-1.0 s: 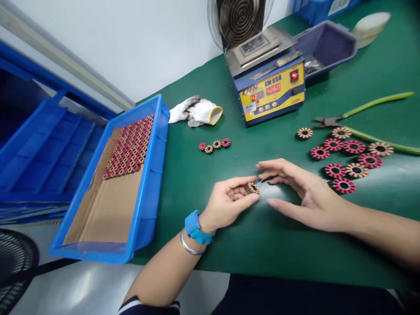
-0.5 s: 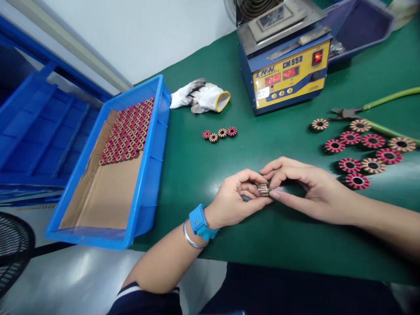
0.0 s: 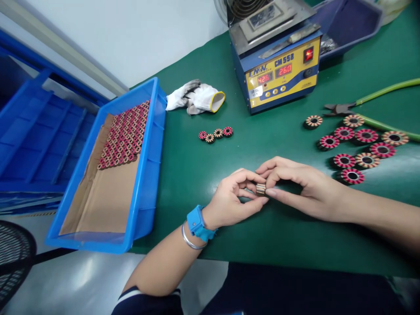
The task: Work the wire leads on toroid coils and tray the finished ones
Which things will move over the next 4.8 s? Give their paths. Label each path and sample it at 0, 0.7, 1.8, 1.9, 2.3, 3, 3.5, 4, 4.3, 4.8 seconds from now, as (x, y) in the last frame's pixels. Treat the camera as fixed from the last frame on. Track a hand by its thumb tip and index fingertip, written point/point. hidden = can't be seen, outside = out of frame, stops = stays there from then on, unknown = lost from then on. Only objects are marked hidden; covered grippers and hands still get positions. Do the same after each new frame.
copper-wound toroid coil: (261, 189) (261, 185) (255, 181) (258, 182) (260, 184) (263, 186) (262, 183) (261, 183) (261, 184) (263, 187)
left hand: (269, 201)/(265, 185) (273, 195)/(261, 182) (271, 191)/(254, 175) (273, 194)/(256, 175) (274, 201)/(261, 179) (268, 191)/(270, 184) (268, 195)/(265, 169) (268, 194)/(262, 177) (271, 194)/(260, 179) (277, 202)/(262, 182)
right hand: (269, 194)/(269, 195) (269, 190)/(269, 189) (270, 197)/(272, 198) (272, 193)/(272, 188) (269, 183)/(271, 188) (270, 183)/(276, 189) (268, 185)/(268, 188) (269, 187)/(273, 191) (273, 200)/(275, 200) (271, 186)/(272, 191)

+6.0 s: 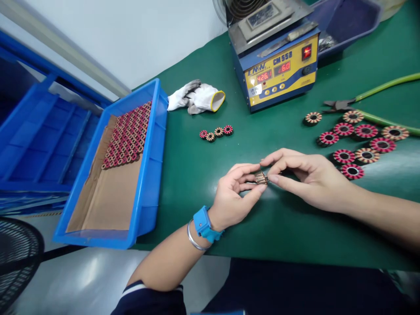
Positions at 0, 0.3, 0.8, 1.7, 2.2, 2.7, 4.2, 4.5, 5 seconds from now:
copper-wound toroid coil: (261, 179) (256, 177) (260, 181) (258, 181) (257, 184) (253, 192) (243, 185) (243, 184) (248, 188)
left hand: (269, 188)/(262, 169) (270, 186)/(255, 172) (274, 193)/(260, 177) (272, 192)/(258, 176) (273, 191)/(258, 180) (272, 202)/(267, 193) (266, 182)/(257, 185) (265, 182)/(257, 185) (269, 187)/(261, 190)
right hand: (267, 178)/(269, 183) (268, 188)/(271, 191) (268, 180)/(270, 184) (283, 186)/(266, 181) (279, 187)/(270, 188) (278, 196)/(275, 200) (269, 187)/(252, 184) (269, 186)/(254, 182) (267, 186)/(270, 192)

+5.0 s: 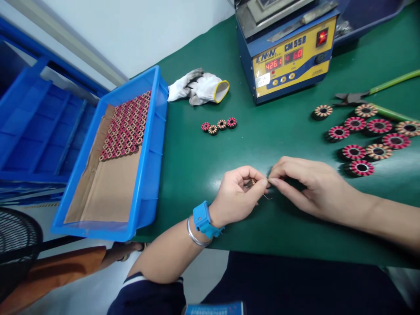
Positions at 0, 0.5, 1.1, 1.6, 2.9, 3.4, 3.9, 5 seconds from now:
copper-wound toroid coil: (252, 183) (246, 181) (246, 181) hidden (251, 191) (253, 195) (256, 199) hidden
left hand: (274, 181)/(265, 185) (271, 177)/(261, 181) (274, 181)/(263, 186) (281, 189)/(267, 194) (276, 192)/(268, 198) (277, 198)/(270, 202) (283, 204)/(270, 203) (281, 193)/(265, 200)
right hand: (272, 180)/(275, 187) (276, 180)/(267, 181) (278, 181)/(268, 182) (289, 192)/(270, 188) (276, 189)/(283, 197) (272, 187)/(286, 202) (274, 191)/(287, 205) (276, 194)/(281, 203)

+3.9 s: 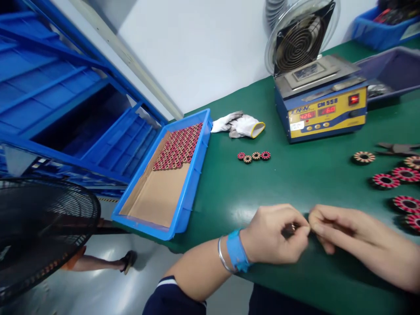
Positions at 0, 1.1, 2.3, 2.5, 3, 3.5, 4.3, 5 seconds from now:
copper-wound toroid coil: (290, 229) hidden (285, 214) (289, 217) (292, 199) (298, 201) (302, 207) (326, 210)
left hand: (321, 240)/(306, 237) (319, 228)/(300, 234) (290, 202)/(288, 194) (292, 210)/(289, 191) (296, 199)/(296, 192) (301, 202)/(298, 191) (311, 218)/(300, 195) (338, 227)/(335, 209)
right hand: (311, 225)/(327, 246) (313, 228)/(319, 240) (306, 219)/(301, 213) (302, 217)/(299, 220) (321, 202)/(321, 209) (312, 202)/(313, 208) (326, 195)/(327, 205) unknown

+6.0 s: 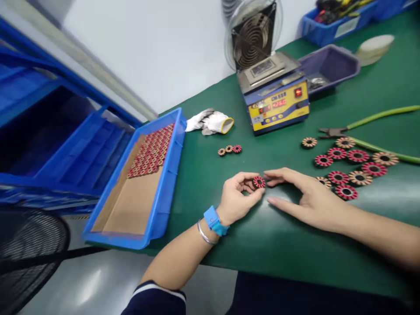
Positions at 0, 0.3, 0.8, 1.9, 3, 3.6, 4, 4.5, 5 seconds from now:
red-wound toroid coil: (259, 182) (266, 193) (262, 196) (264, 199) (264, 195) (267, 199) (265, 198) (264, 194) (266, 194)
left hand: (266, 191)/(260, 178) (270, 200)/(269, 190) (271, 207)/(264, 195) (273, 210)/(264, 196) (273, 204)/(266, 191) (273, 211)/(270, 195) (273, 210)/(266, 195) (269, 204)/(266, 192) (270, 204)/(266, 192)
right hand: (270, 198)/(265, 178) (269, 198)/(274, 196) (280, 184)/(286, 193) (268, 198)/(270, 202) (271, 196)/(276, 200) (271, 202)/(273, 204) (277, 190)/(287, 196) (269, 196)/(270, 201) (270, 195)/(271, 200)

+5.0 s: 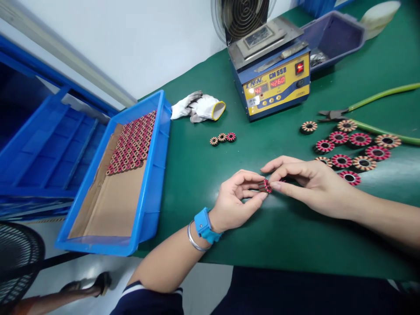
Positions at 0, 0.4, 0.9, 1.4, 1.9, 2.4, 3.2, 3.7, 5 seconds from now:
right hand: (270, 187)/(270, 191) (272, 187)/(277, 194) (269, 190)/(274, 195) (270, 189)/(273, 195) (271, 187)/(272, 191) (273, 186)/(270, 190) (277, 177)/(277, 180) (273, 191)/(274, 199) (282, 184)/(293, 193)

